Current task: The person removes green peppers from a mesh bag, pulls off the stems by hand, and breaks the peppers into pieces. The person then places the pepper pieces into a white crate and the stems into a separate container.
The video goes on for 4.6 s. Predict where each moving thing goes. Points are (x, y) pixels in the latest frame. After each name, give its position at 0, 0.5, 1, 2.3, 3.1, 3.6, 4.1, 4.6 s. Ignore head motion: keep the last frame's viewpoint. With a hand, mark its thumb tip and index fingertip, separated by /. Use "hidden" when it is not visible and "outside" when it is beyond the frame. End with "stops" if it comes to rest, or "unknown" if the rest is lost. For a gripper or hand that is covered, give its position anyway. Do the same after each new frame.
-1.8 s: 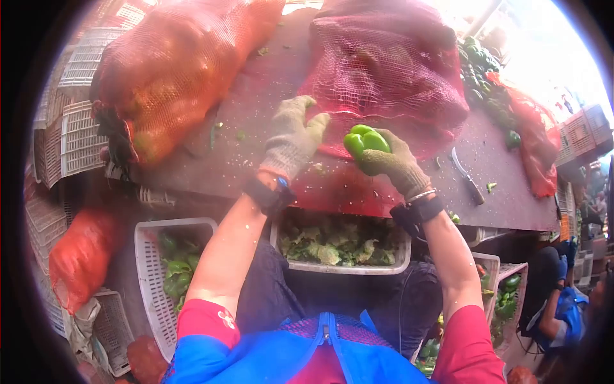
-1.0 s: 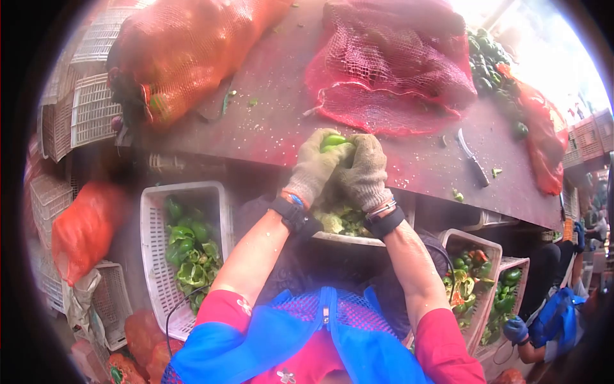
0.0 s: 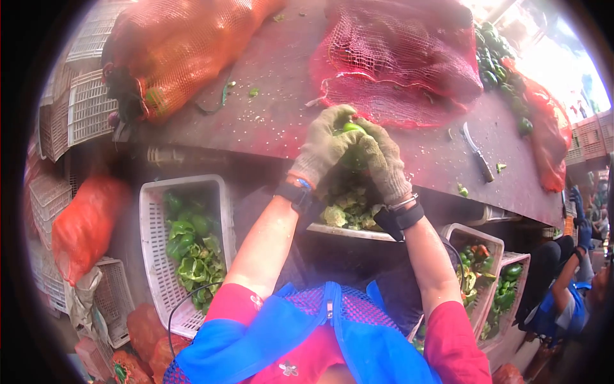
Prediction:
red mesh bag: (398, 58) (398, 58) (398, 58) (398, 58) (412, 37) (408, 18) (413, 13) (403, 28)
bright green pepper: (352, 134) (361, 132) (355, 152) (339, 137) hidden hidden hidden hidden
large light green pepper: hidden hidden hidden hidden hidden hidden (391, 53) (395, 73)
dark green lobed pepper: hidden hidden hidden hidden hidden hidden (354, 59) (338, 71)
left hand: (358, 126)/(349, 114) (363, 153)/(352, 118) (356, 155)/(349, 132) (332, 129)/(334, 117) (356, 89)/(359, 65) (385, 29)/(372, 11) (363, 74)/(353, 45) (345, 74)/(341, 55)
right hand: (364, 134)/(364, 125) (352, 132)/(361, 118) (375, 113)/(379, 120) (380, 130)/(371, 139) (401, 94)/(405, 84) (409, 24)/(419, 23) (394, 53)/(404, 43) (423, 68)/(437, 60)

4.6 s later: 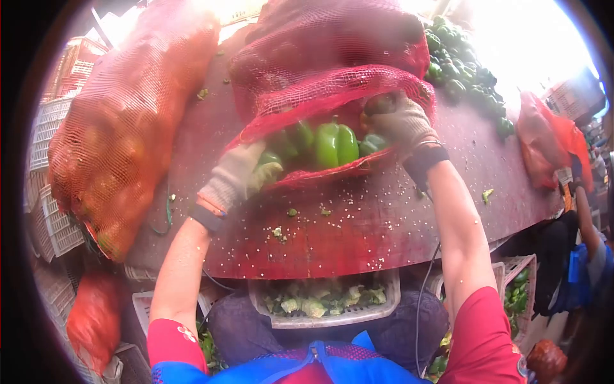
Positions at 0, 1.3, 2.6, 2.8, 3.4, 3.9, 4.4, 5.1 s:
red mesh bag: (331, 82) (330, 125) stops
green and orange pepper: (381, 108) (347, 287) (317, 235) (287, 242) (328, 279) (321, 285) (351, 260) (356, 259)
large light green pepper: (336, 146) (296, 230) (280, 195) stops
dark green lobed pepper: (269, 163) (240, 193) stops
left hand: (275, 170)/(266, 143) (300, 268)/(267, 232) (295, 249)/(287, 228) (275, 248)/(274, 230) (303, 287)/(301, 261) (311, 285)/(313, 269) (312, 278)/(312, 263) (455, 364)/(478, 325)
right hand: (372, 122)/(389, 98) (350, 299)/(360, 274) (353, 244)/(352, 223) (367, 256)/(372, 231) (416, 328)/(443, 293) (337, 294)/(335, 265) (357, 255)/(340, 251) (371, 269)/(366, 263)

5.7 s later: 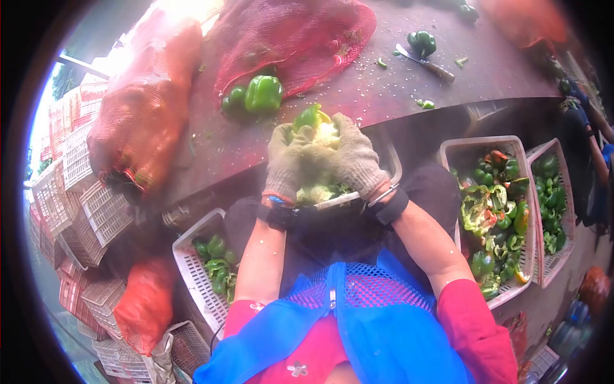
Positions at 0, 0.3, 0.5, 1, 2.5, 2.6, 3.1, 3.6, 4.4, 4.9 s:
green and orange pepper: (317, 128) (306, 138) (301, 140) (304, 141) (318, 170) (319, 168) (305, 178) (321, 169) (441, 181) hidden
left hand: (303, 127)/(302, 127) (294, 137)/(302, 126) (299, 140)/(296, 128) (300, 143)/(300, 126) (302, 148)/(318, 149) (309, 154)/(318, 154) (279, 161)/(309, 160) (321, 164)/(324, 165) (314, 166)/(289, 150) (268, 142)/(261, 137)
right hand: (314, 139)/(335, 118) (304, 141)/(311, 133) (305, 151)/(312, 138) (310, 149)/(314, 138) (311, 161)/(318, 159) (313, 153)/(319, 156) (294, 192)/(310, 149) (314, 148)/(319, 155) (441, 170)/(451, 160) (369, 104)/(382, 86)

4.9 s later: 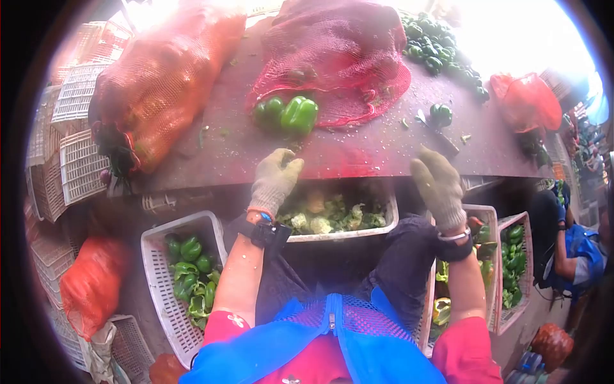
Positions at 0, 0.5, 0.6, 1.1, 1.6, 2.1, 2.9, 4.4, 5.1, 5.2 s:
large light green pepper: (299, 115) (298, 127) (303, 135) (314, 155) (329, 158) (333, 158) (327, 148) (297, 152) (325, 159) (325, 162)
left hand: (299, 164)/(291, 156) (300, 140)/(277, 122) (305, 141)/(286, 119) (304, 141)/(306, 142) (327, 152)/(318, 144) (333, 159)/(323, 146) (318, 146)/(312, 138) (301, 155)/(296, 149) (322, 166)/(321, 150) (323, 158)/(323, 145)
right hand: (413, 164)/(423, 151) (294, 139)/(305, 107) (303, 149)/(312, 117) (323, 149)/(320, 131) (329, 146)/(340, 140) (343, 141)/(349, 150) (321, 161)/(334, 142) (286, 180)/(293, 147) (324, 170)/(323, 167) (321, 171)/(320, 162)

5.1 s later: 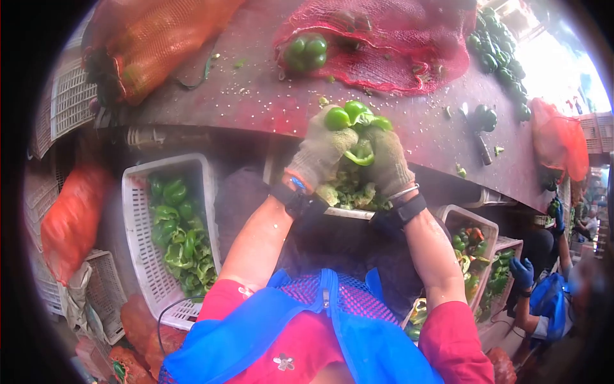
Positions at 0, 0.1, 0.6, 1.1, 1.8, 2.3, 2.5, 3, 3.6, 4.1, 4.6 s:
large light green pepper: (357, 125) (357, 129) (346, 117) (210, 123) hidden hidden hidden hidden hidden hidden hidden
dark green lobed pepper: (305, 54) (305, 54) (305, 54) (305, 54) (305, 54) (297, 46) (307, 51) (370, 121) (357, 110) (361, 108) (395, 99)
left hand: (355, 136)/(357, 115) (360, 128)/(363, 111) (347, 119)/(356, 112) (212, 111)/(214, 100) (335, 174)/(339, 149) (321, 123)/(318, 98) (302, 77)/(285, 56) (370, 125)/(358, 108) (352, 104)/(348, 103) (346, 90)/(345, 101) (349, 128)/(348, 104)
right hand: (354, 140)/(353, 134) (350, 140)/(350, 128) (344, 136)/(342, 131) (403, 105)/(396, 105) (372, 124)/(370, 122) (291, 60)/(303, 29) (295, 62)/(310, 38) (367, 117)/(364, 110) (354, 115)/(363, 98) (366, 79)/(361, 87) (440, 77)/(417, 72)

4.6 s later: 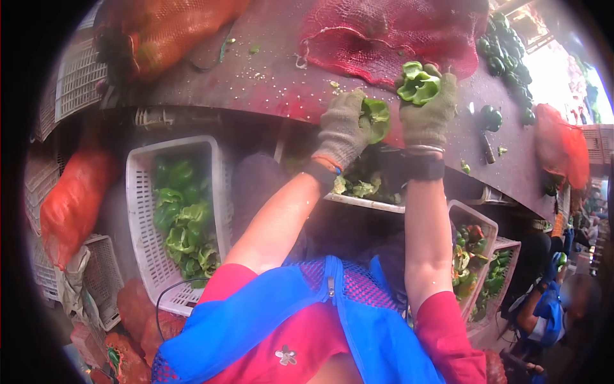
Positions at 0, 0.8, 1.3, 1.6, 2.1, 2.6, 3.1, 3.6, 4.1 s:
red mesh bag: (398, 35) (398, 35) (398, 35) (398, 35) (398, 35) (398, 35) (411, 7) (401, 27) (401, 27)
dark green lobed pepper: (408, 92) (374, 124) (190, 160) hidden hidden hidden hidden hidden hidden
round dark green pepper: hidden hidden hidden hidden hidden hidden (370, 18) (382, 51) (361, 100)
left hand: (362, 118)/(362, 94) (364, 107)/(369, 104) (186, 132)/(187, 114) (366, 139)/(360, 109) (368, 122)/(370, 123) (193, 149)/(190, 128) (344, 7)/outside (382, 74)/(367, 30) (375, 116)/(358, 86)
right hand: (452, 75)/(430, 68) (403, 101)/(385, 100) (378, 105)/(363, 103) (355, 126)/(344, 130) (374, 118)/(368, 132) (385, 115)/(399, 107) (390, 3)/(398, 3) (387, 44)/(391, 34) (369, 81)/(381, 84)

